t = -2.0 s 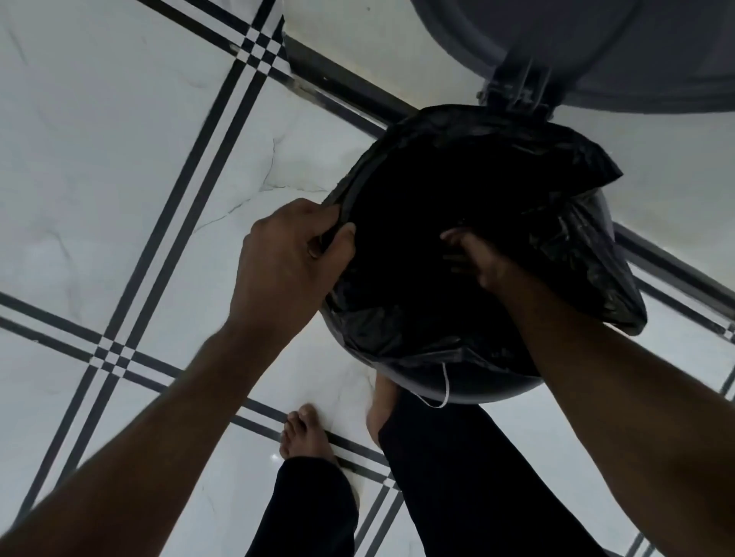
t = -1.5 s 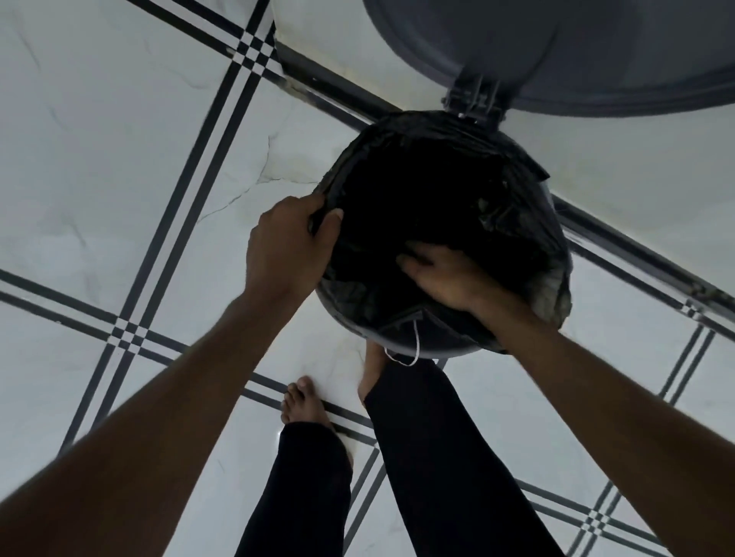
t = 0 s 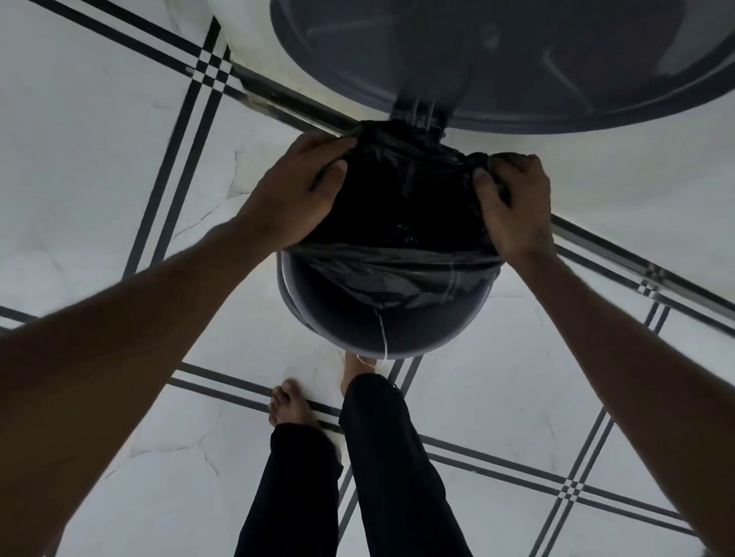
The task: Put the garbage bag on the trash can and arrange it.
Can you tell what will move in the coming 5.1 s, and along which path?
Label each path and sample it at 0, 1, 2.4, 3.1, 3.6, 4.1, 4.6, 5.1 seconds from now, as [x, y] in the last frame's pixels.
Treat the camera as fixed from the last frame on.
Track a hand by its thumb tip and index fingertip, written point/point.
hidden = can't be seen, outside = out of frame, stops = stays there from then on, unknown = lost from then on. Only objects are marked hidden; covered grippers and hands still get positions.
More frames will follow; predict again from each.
black garbage bag: [400, 212] [390, 231] [386, 243] [388, 237] stops
gray trash can handle: [287, 296] hidden hidden hidden hidden [377, 389] [378, 394] [379, 397]
left hand: [341, 164]/[349, 137] [292, 284]/[262, 230] [308, 334]/[301, 350] [296, 312]/[284, 305] [295, 316]/[289, 291] [274, 344]/[295, 318] [279, 344]/[300, 303] [276, 345]/[301, 314]
right hand: [483, 171]/[482, 192] [509, 272]/[503, 278] [448, 341]/[440, 327] [478, 310]/[499, 286] [481, 312]/[467, 297] [505, 304]/[481, 305] [499, 300]/[474, 309] [507, 300]/[487, 311]

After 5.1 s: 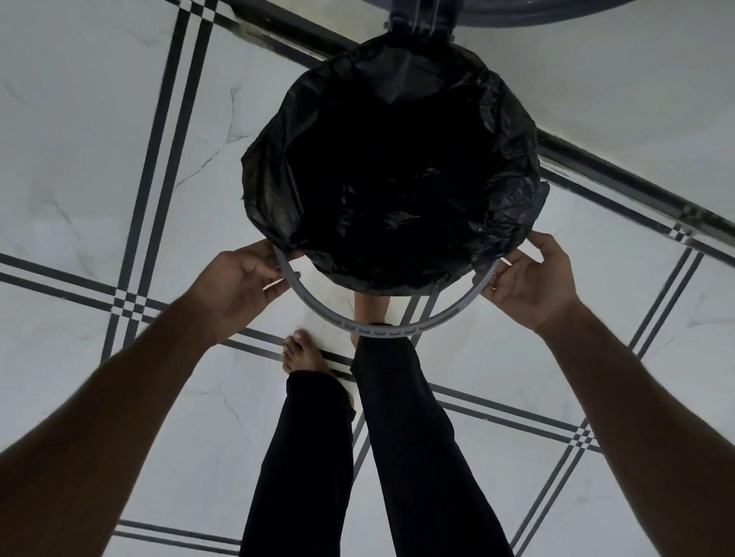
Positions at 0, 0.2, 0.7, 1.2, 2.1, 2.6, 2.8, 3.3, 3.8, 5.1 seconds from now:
left hand: [277, 279]/[301, 249] [271, 261]/[283, 251] [273, 233]/[289, 229] [273, 234]/[294, 230] [254, 185]/[272, 188] [252, 186]/[278, 191] [251, 186]/[281, 190] [246, 182]/[279, 188] [273, 192]/[279, 189] [274, 165]/[285, 135]
right hand: [522, 234]/[499, 246] [519, 215]/[492, 225] [526, 165]/[503, 161] [523, 227]/[499, 239] [522, 203]/[506, 208] [542, 225]/[504, 227] [526, 222]/[495, 240] [534, 226]/[500, 233] [502, 184]/[489, 179] [495, 181]/[497, 158]

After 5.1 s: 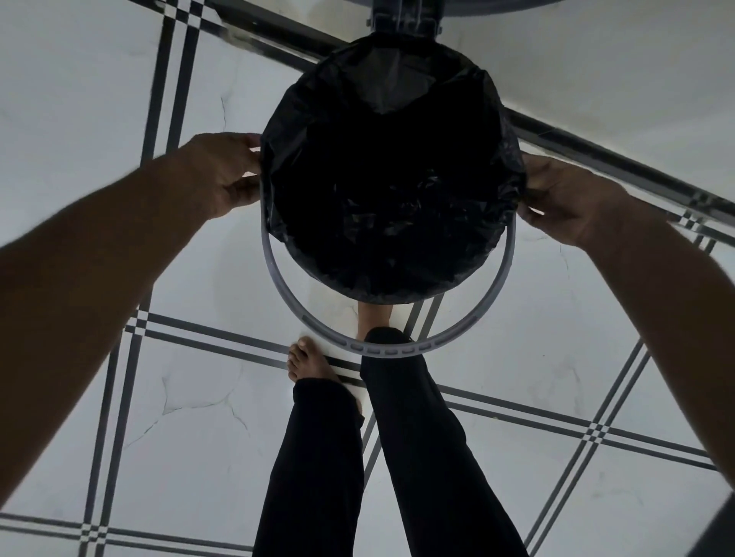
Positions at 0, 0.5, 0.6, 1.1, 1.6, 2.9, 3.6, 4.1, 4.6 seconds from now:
right hand: [498, 183]/[498, 159] [513, 194]/[514, 170] [506, 188]/[518, 163] [513, 170]/[518, 161] [526, 120]/[490, 143] [360, 205]/[356, 202] [381, 148]/[375, 131] [359, 223]/[385, 205] [319, 185]/[328, 188]

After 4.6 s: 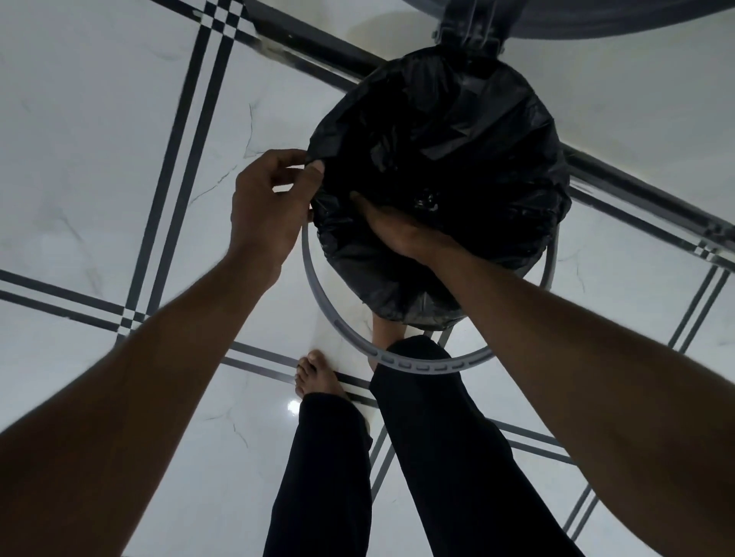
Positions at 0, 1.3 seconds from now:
black garbage bag: [436, 186] [444, 340]
gray trash can lid: [568, 15] [465, 205]
left hand: [319, 162]/[314, 159] [376, 281]/[338, 258]
right hand: [352, 194]/[356, 198] [535, 288]/[552, 266]

